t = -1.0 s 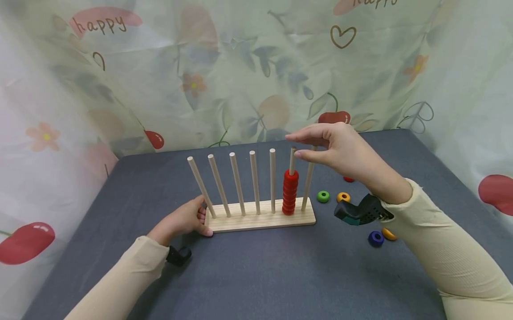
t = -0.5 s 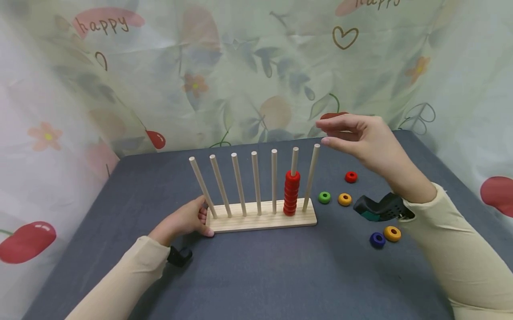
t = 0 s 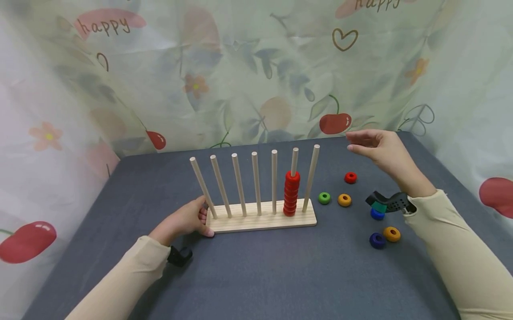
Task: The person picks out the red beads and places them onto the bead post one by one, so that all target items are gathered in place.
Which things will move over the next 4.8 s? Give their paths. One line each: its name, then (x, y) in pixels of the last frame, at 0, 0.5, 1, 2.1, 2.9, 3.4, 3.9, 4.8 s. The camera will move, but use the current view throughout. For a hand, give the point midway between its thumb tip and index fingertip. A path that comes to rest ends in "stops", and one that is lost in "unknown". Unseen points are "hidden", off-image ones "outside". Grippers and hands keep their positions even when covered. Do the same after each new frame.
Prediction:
red wooden bead: (350, 178) (350, 178) (350, 177) (346, 147) (318, 135) (304, 141) (300, 144) (294, 166)
right hand: (342, 142) (344, 167) (342, 176) (337, 147) (312, 135) (299, 141) (296, 145) (294, 150)

